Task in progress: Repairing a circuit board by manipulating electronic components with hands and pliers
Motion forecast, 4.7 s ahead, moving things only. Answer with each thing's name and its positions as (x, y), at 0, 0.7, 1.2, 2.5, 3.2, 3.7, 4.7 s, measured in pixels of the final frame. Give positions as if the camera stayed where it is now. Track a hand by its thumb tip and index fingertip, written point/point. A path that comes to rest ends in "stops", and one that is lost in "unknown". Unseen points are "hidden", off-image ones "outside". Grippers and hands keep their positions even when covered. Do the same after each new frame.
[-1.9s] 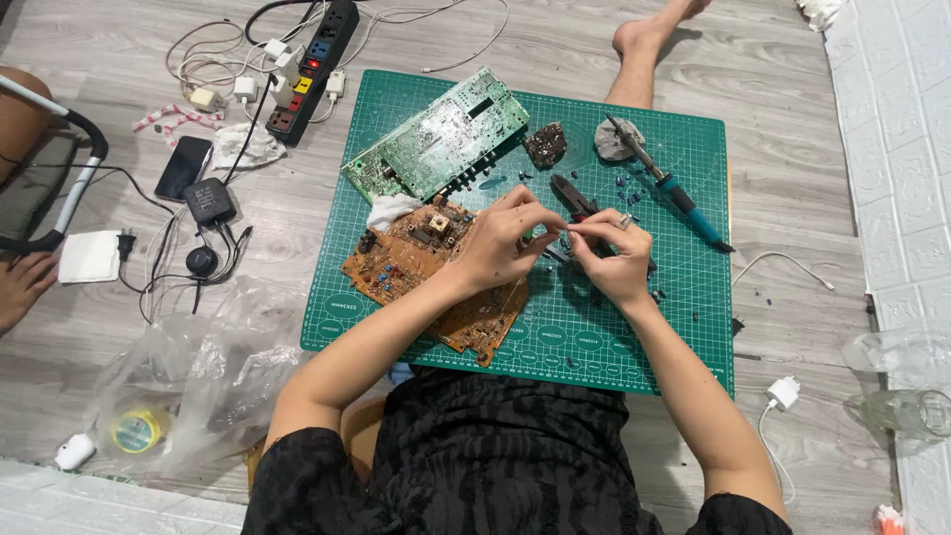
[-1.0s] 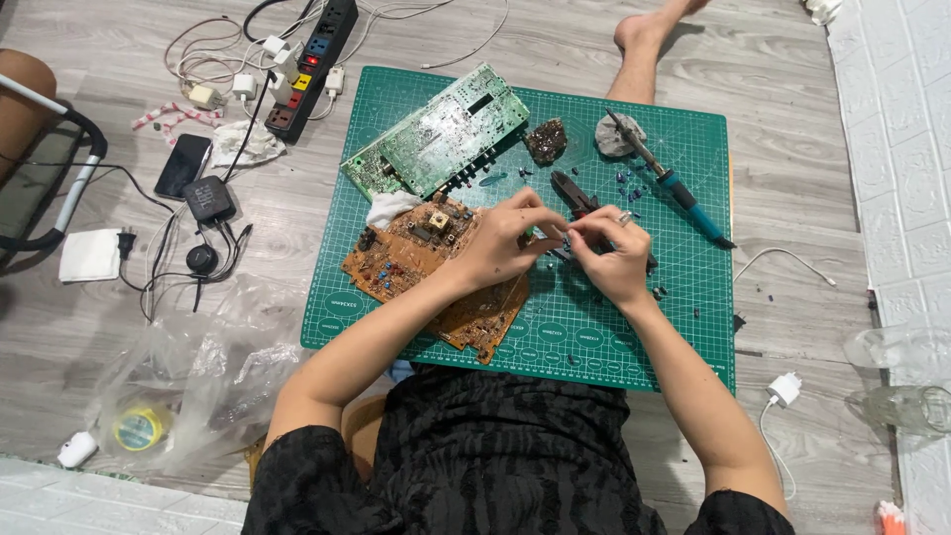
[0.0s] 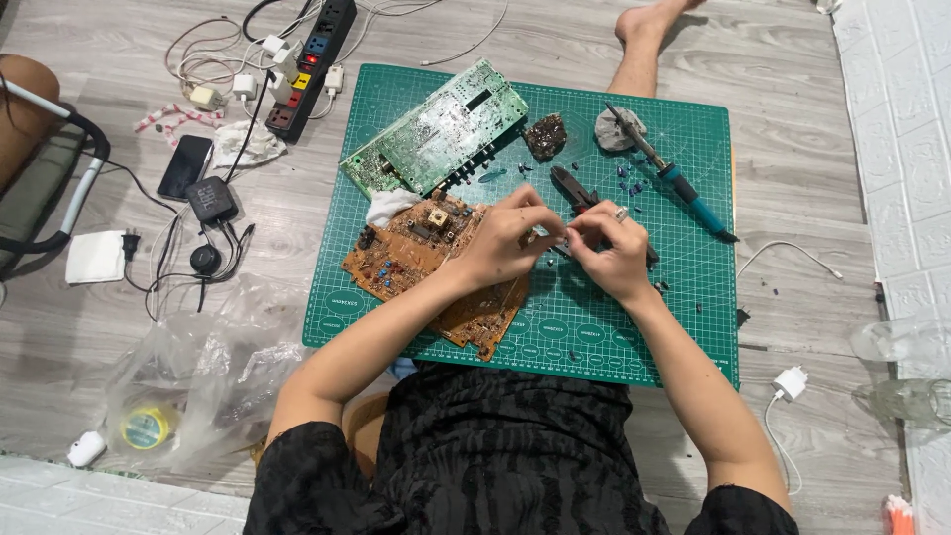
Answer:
left hand: (559, 234)/(561, 232) (555, 225)/(557, 213) (551, 225)/(558, 215) (557, 229)/(559, 205) (552, 225)/(553, 185) (553, 226)/(553, 187) (556, 233)/(542, 216)

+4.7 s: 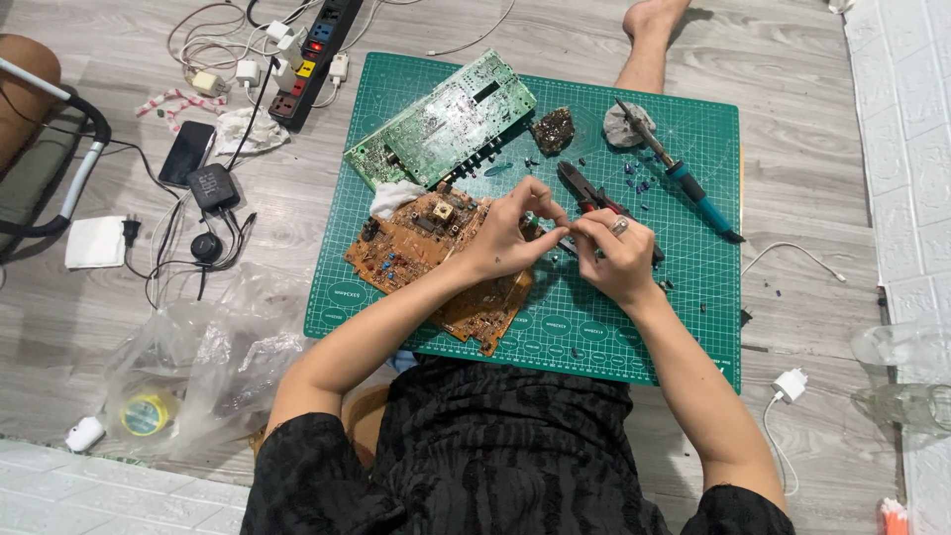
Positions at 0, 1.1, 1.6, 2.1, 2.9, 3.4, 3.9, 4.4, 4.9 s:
left hand: (564, 228)/(549, 211) (558, 216)/(545, 191) (563, 217)/(549, 200) (560, 218)/(546, 203) (563, 222)/(549, 210) (562, 218)/(544, 206) (562, 210)/(538, 196) (567, 219)/(548, 206) (562, 215)/(542, 203)

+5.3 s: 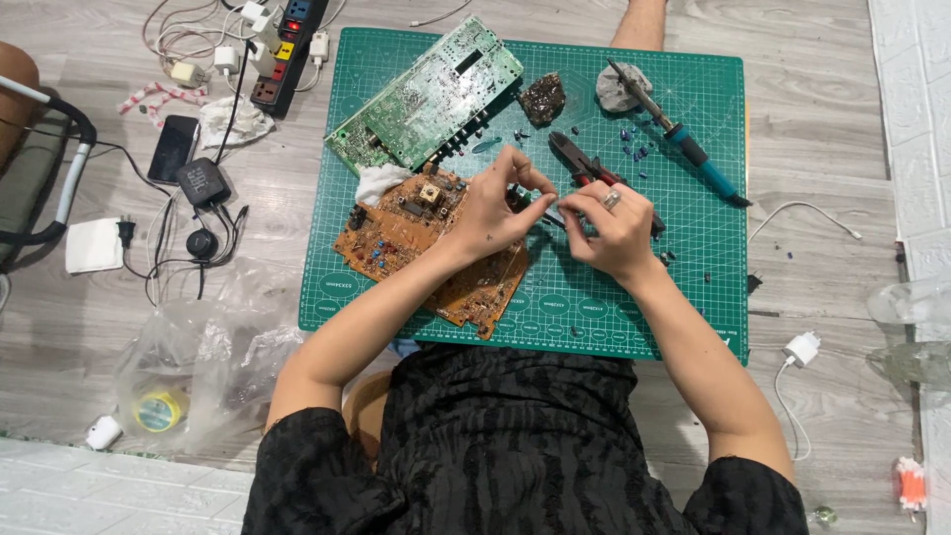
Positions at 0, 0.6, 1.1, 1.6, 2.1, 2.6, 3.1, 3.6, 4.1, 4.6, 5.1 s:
left hand: (549, 192)/(532, 181) (556, 204)/(535, 187) (555, 198)/(535, 178) (551, 195)/(557, 194) stops

